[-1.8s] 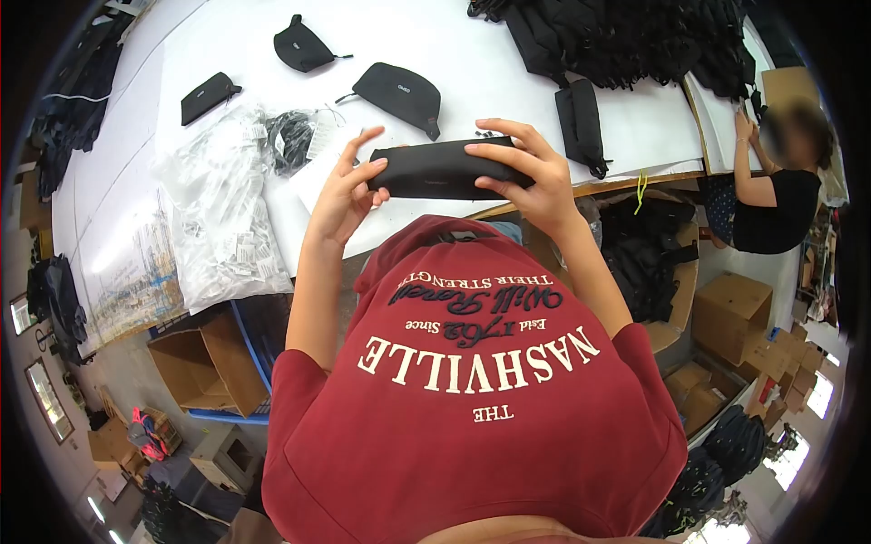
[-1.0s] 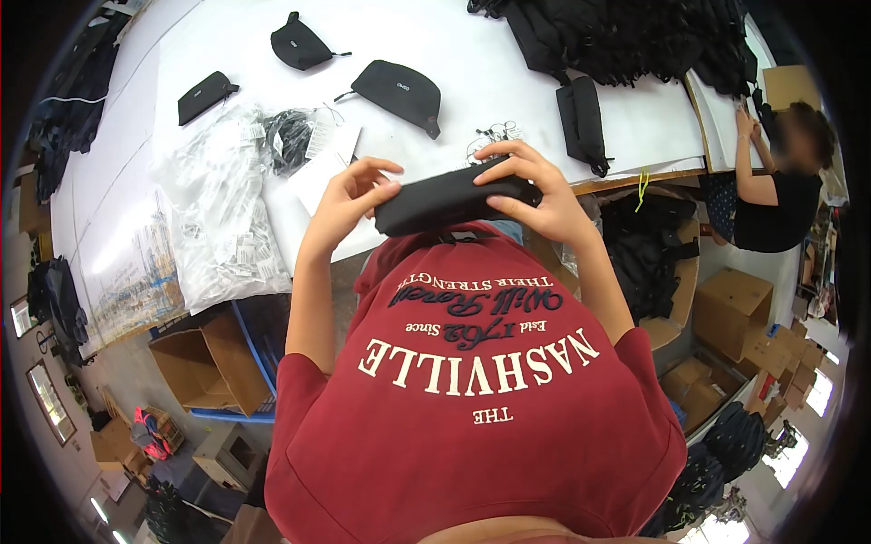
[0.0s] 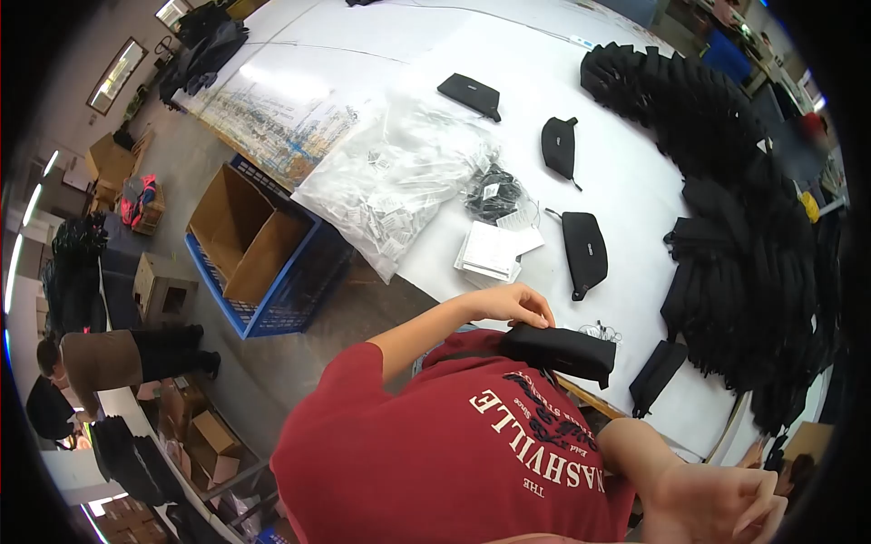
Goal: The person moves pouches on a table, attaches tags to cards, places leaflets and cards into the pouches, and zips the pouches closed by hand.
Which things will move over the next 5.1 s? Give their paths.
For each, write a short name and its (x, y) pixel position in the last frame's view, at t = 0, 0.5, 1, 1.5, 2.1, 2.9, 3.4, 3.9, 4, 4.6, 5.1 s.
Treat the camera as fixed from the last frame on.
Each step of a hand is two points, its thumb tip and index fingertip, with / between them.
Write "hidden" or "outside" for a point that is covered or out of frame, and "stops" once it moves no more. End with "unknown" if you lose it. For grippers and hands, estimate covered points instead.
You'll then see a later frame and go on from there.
black zip pouch: (559, 354) (558, 351) (548, 352) (553, 353) (675, 367) (669, 382) stops
white leaflet with black hang card: hidden hidden hidden hidden hidden (494, 248) (501, 252) (544, 287) (558, 303) (564, 318) (558, 346)
thin tag string fastener: hidden hidden hidden hidden hidden hidden hidden (598, 345) (600, 335) (589, 321) (586, 335)
left hand: (546, 328)/(550, 331) (547, 326)/(552, 327) (555, 323)/(560, 325) (549, 321)/(556, 321) (496, 262)/(486, 226) (489, 252)/(472, 220) (495, 251)/(494, 236) (557, 303)/(554, 280) (567, 324)/(569, 299) (574, 323)/(577, 317) (582, 329)/(578, 330)

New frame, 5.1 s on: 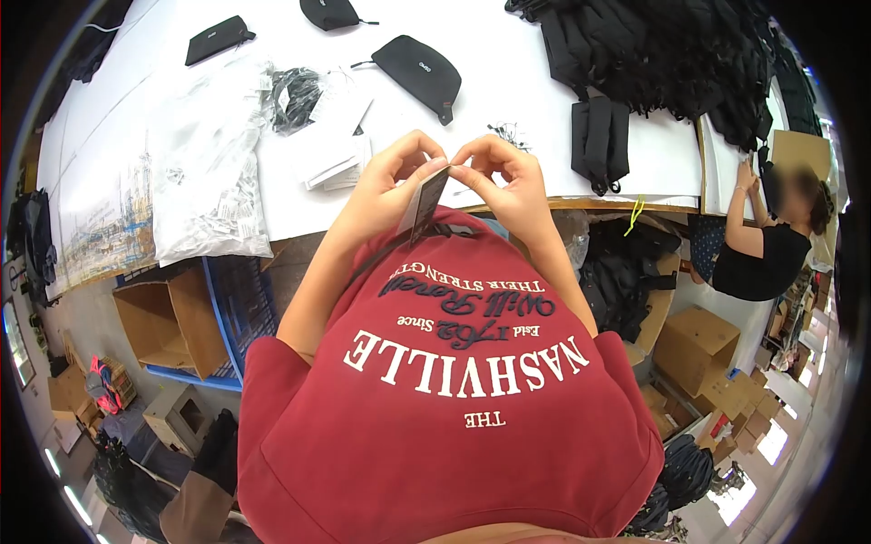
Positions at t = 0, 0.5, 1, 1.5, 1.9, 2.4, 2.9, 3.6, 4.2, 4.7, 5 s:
black zip pouch: (419, 72) (419, 72) (419, 72) (419, 72) (421, 70) (450, 97) (462, 100) (489, 106) (480, 110) (474, 111) (462, 121)
white leaflet with black hang card: (426, 201) (446, 179) (465, 158) (501, 152) (490, 133) (497, 133) (504, 134) hidden hidden hidden hidden
thin tag string fastener: (450, 165) (467, 158) (482, 152) (515, 148) (501, 126) (475, 122) (492, 118) (529, 112) (520, 126) (519, 130) hidden
left hand: (440, 162)/(439, 165) (476, 203)/(486, 188) (558, 532)/(581, 525) (469, 120)/(452, 115) (460, 115)/(453, 115) (465, 125)/(464, 123) (467, 111)/(461, 109) (522, 121)/(517, 121) (519, 133)/(514, 131) (514, 135)/(511, 130) (534, 152)/(529, 148)
right hand: (452, 172)/(459, 165) (472, 158)/(467, 159) (490, 160)/(486, 161) (516, 155)/(516, 156) (501, 134)/(501, 137) (478, 128)/(477, 124) (504, 120)/(502, 117) (536, 103)/(532, 111) (523, 119)/(522, 124) (518, 123)/(518, 127) (495, 111)/(493, 116)

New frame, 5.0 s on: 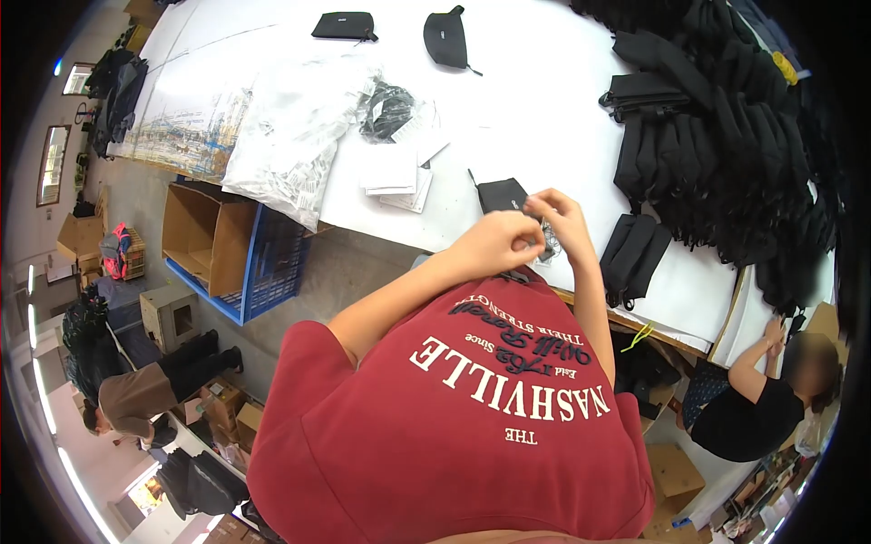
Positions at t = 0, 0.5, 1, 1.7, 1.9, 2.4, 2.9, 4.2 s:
black zip pouch: (504, 197) (506, 203) (530, 206) (532, 218) (532, 225) (502, 194) (476, 206) (526, 244)
white leaflet with black hang card: hidden hidden hidden (533, 259) (533, 261) (549, 245) (614, 221) hidden
thin tag string fastener: hidden hidden hidden hidden hidden (549, 212) (571, 192) hidden
left hand: (539, 250)/(538, 244) (541, 274)/(538, 271) (513, 222)/(529, 206) (513, 228)/(519, 217) (511, 233)/(515, 222) (495, 206)/(486, 186) (479, 207)/(471, 196) (519, 257)/(525, 245)
right hand: (531, 201)/(530, 203) (506, 225)/(517, 200) (543, 207)/(544, 208) (545, 213)/(538, 215) (544, 213)/(536, 217) (549, 230)/(535, 222) (608, 233)/(610, 217) (541, 254)/(548, 252)

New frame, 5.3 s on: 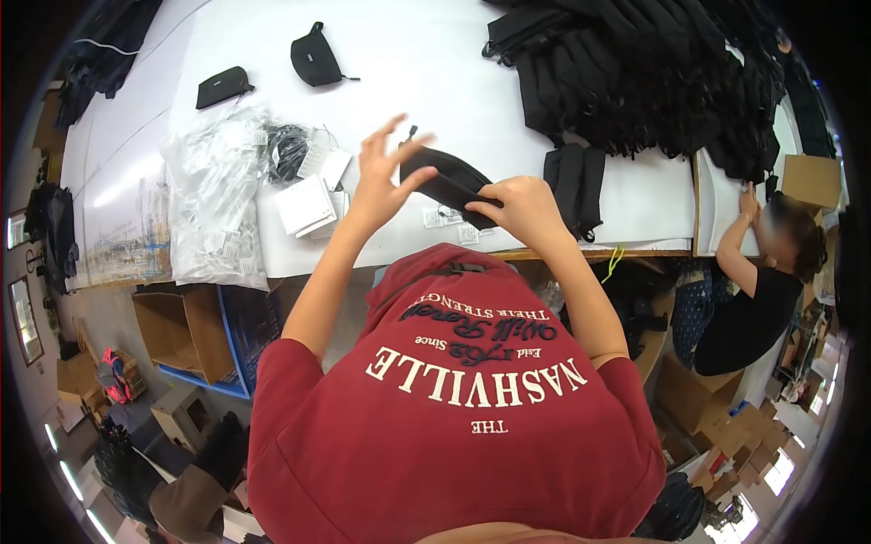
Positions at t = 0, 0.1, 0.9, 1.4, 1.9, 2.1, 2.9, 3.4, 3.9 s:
black zip pouch: (450, 181) (445, 172) (468, 194) (413, 159) (435, 155) (438, 155) (442, 184) (444, 197) (544, 169)
left hand: (431, 168)/(422, 141) (406, 156)/(383, 130) (473, 186)/(471, 178) (407, 142)/(418, 144) (417, 155)/(423, 141) (418, 163)/(427, 150) (413, 175)/(405, 171) (411, 180)/(406, 181) (391, 179)/(386, 164)
right hand: (473, 206)/(487, 200) (467, 200)/(482, 193) (513, 131)/(509, 123) (467, 221)/(470, 215) (451, 204)/(463, 158) (459, 196)/(468, 153) (484, 184)/(493, 183) (475, 205)/(472, 183) (574, 188)/(571, 181)

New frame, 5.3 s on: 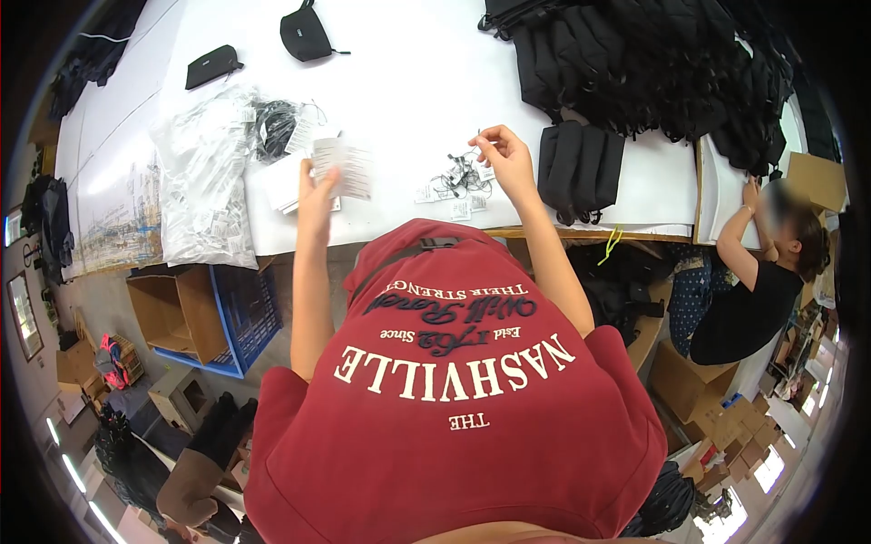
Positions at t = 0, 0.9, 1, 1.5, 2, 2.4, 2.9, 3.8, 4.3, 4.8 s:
black zip pouch: (305, 34) (305, 34) (305, 34) (305, 34) (299, 30) (354, 65) (365, 130) (374, 172) (368, 171) (380, 186)
white leaflet with black hang card: (343, 169) (410, 164) (413, 161) (401, 176) (434, 107) (450, 128) (444, 163) (422, 182) (408, 211) (416, 197)
thin tag string fastener: (479, 140) (433, 154) (435, 152) (413, 140) (448, 86) (464, 114) (457, 152) (422, 157) (389, 194) (391, 183)
left hand: (335, 164)/(324, 158) (416, 171)/(414, 166) (413, 169)/(416, 160) (404, 144)/(407, 148) (315, 62)/(310, 43) (346, 57)/(345, 57) (406, 171)/(413, 146) (397, 224)/(404, 209) (378, 204)/(372, 189) (366, 195)/(364, 191)
right hand: (477, 141)/(475, 142) (438, 159)/(443, 157) (436, 156)/(443, 154) (413, 143)/(418, 141) (454, 92)/(453, 99) (470, 122)/(469, 130) (462, 161)/(458, 167) (426, 166)/(427, 169) (394, 199)/(395, 195) (408, 188)/(407, 182)

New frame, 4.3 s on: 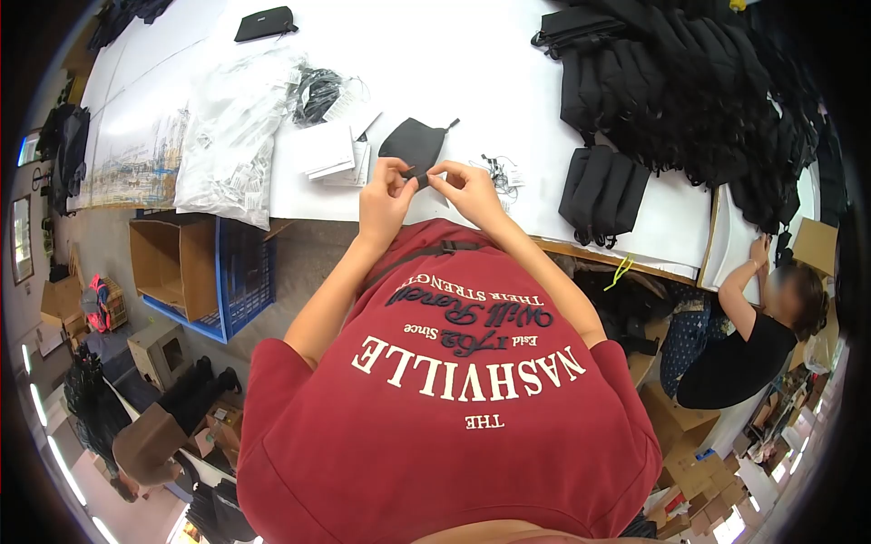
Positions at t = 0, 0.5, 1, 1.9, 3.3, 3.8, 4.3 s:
black zip pouch: (412, 147) (425, 160) (439, 178) (441, 172) (437, 157) (438, 150) (455, 155)
white leaflet with black hang card: (441, 194) (455, 180) (468, 204) hidden hidden hidden (484, 207)
thin tag string fastener: (426, 174) (434, 162) (455, 165) (450, 181) (468, 172) stops
left hand: (414, 181)/(411, 166) (408, 167)/(406, 163) (444, 167)/(445, 161) (447, 167)/(447, 161) (462, 179)/(460, 179) (469, 172)/(468, 169) (469, 187)/(466, 183)
right hand: (430, 180)/(431, 177) (449, 170)/(449, 164) (461, 178)/(462, 171) (448, 198)/(458, 198) (467, 171)/(483, 180) (473, 159)/(490, 173) (469, 171)/(483, 188)

